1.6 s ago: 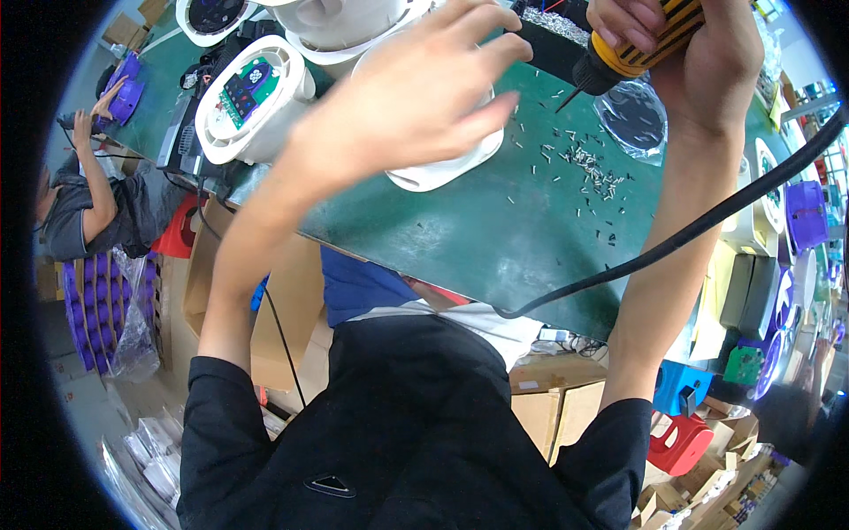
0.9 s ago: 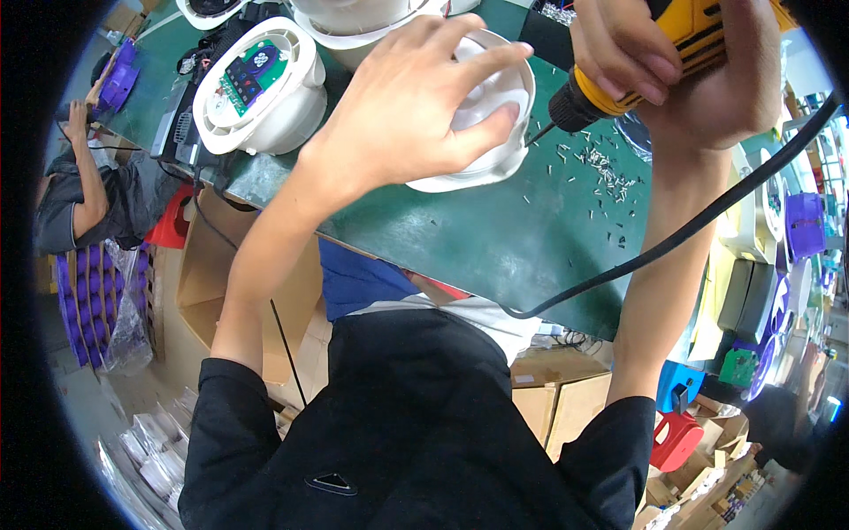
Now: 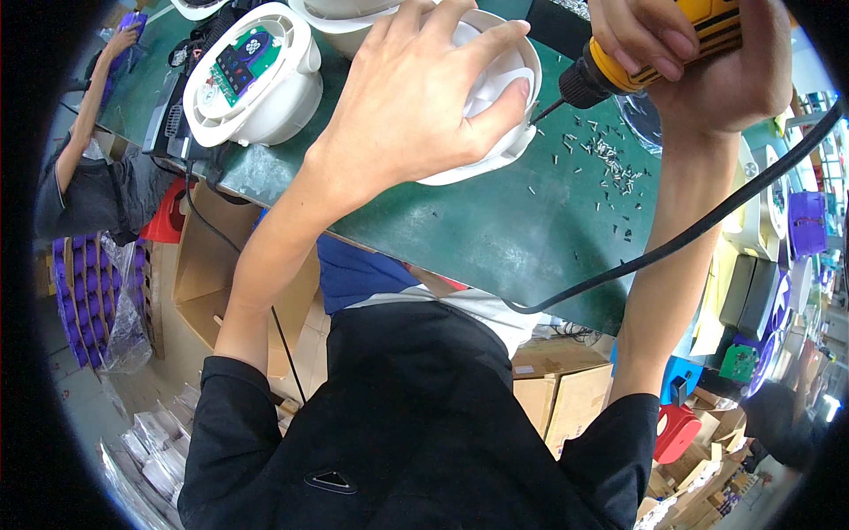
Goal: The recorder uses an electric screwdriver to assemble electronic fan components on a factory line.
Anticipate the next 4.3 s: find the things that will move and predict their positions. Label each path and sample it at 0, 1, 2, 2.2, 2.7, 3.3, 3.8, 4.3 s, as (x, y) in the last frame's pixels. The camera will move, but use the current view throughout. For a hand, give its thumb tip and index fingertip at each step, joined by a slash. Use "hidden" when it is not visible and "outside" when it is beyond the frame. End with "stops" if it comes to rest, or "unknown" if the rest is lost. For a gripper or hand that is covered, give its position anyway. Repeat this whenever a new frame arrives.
yellow and black electric screwdriver: (663, 40) (634, 38) (679, 50) (678, 57) (677, 44) (662, 34) (662, 32) (670, 41)
white fan housing with blades: (471, 103) (470, 101) (442, 83) (446, 103) (442, 104) (453, 98) (462, 97) (462, 96)
left hand: (508, 90)/(524, 27) (504, 87)/(516, 26) (516, 101)/(525, 82) (556, 78)/(558, 33) (459, 124)/(479, 34) (479, 98)/(513, 34) (495, 80)/(510, 17) (493, 85)/(513, 18)

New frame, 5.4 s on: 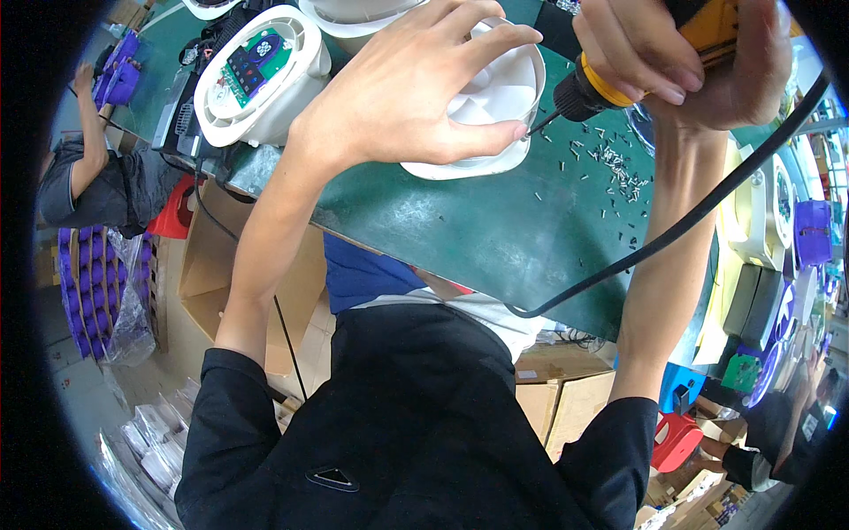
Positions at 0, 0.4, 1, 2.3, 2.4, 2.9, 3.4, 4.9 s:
yellow and black electric screwdriver: (670, 46) (688, 56) (735, 51) (605, 6) (598, 2) outside hidden hidden
white fan housing with blades: (474, 99) (473, 98) (464, 93) (448, 94) (448, 94) (481, 96) (511, 82) outside
left hand: (498, 122)/(526, 35) (495, 121)/(520, 34) (463, 132)/(502, 50) (329, 151)/(326, 109) (317, 146)/(329, 108) (407, 142)/(404, 106) (425, 120)/(423, 77) outside

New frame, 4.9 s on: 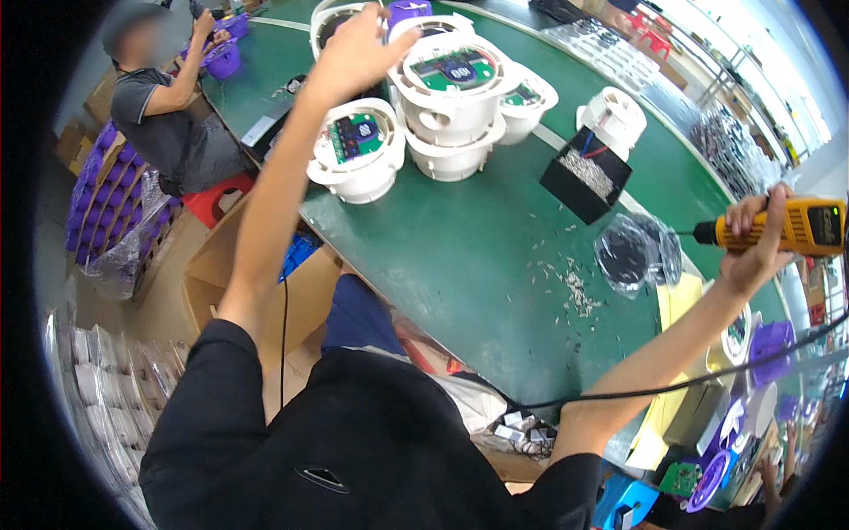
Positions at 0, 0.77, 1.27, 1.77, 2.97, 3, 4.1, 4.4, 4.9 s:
yellow and black electric screwdriver: (776, 227) (760, 252) (594, 128) hidden (635, 161) (645, 166) (620, 243) (589, 222) (652, 234)
white fan housing with green circuit board: (452, 90) (469, 249) (467, 256) (475, 258) (469, 265) (469, 263) (479, 261) stops
left hand: (415, 35)/(385, 18) (423, 218)/(416, 219) (448, 273)/(462, 228) (448, 289)/(472, 241) (480, 219)/(488, 207) (481, 218)/(490, 206) (467, 293)/(505, 256) (468, 292)/(506, 257) (484, 298)/(496, 284)
right hand: (774, 191)/(770, 187) (840, 231)/(809, 188) (622, 45)/(594, 57) unknown

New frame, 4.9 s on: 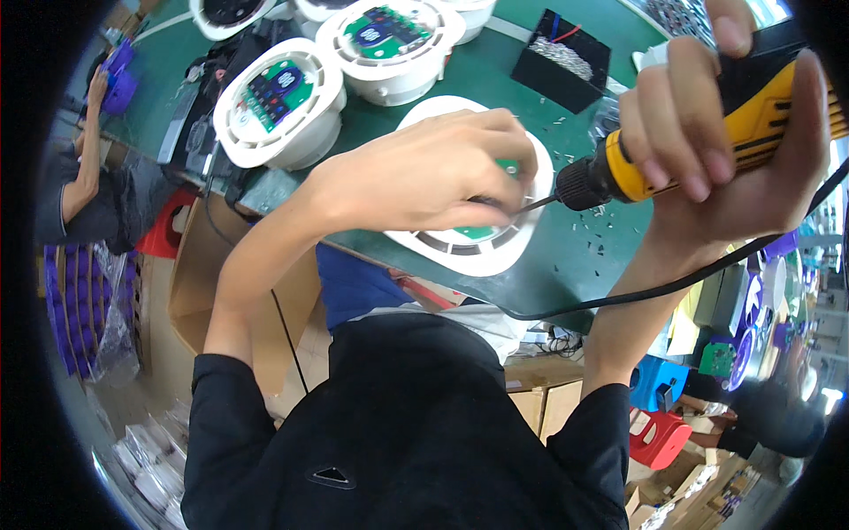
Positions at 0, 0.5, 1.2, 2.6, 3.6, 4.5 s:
yellow and black electric screwdriver: (703, 130) (761, 150) (737, 128) (621, 97) (616, 90) (597, 95)
white fan housing with green circuit board: (467, 185) (462, 188) (439, 192) (428, 136) (463, 141) (457, 138)
left hand: (492, 229)/(499, 208) (523, 211)/(531, 197) (433, 254)/(502, 212) (374, 172)/(369, 114) (491, 129)/(482, 67) (487, 127)/(502, 73)

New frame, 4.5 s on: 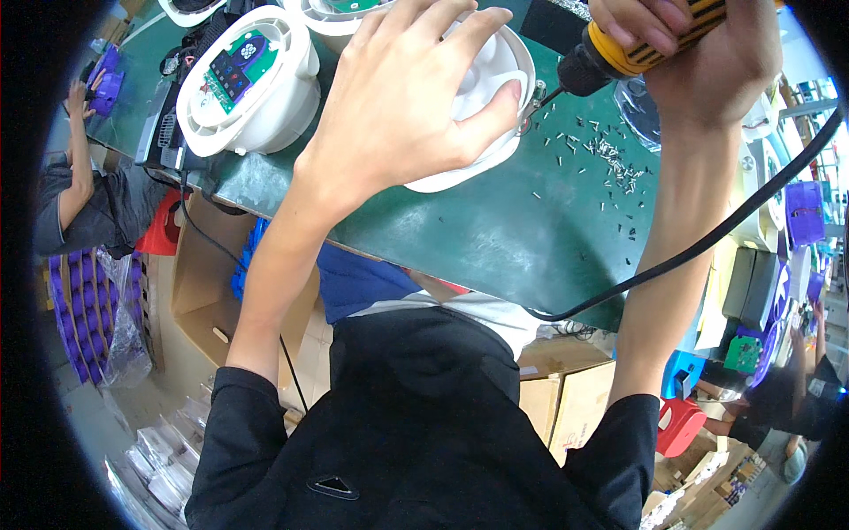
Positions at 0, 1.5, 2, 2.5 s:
yellow and black electric screwdriver: (650, 33) hidden hidden (807, 76)
white fan housing with green circuit board: (462, 103) (461, 94) (421, 100) (421, 100)
left hand: (497, 85)/(511, 18) (500, 88)/(532, 40) (608, 287)/(627, 276) (639, 211)/(658, 204)

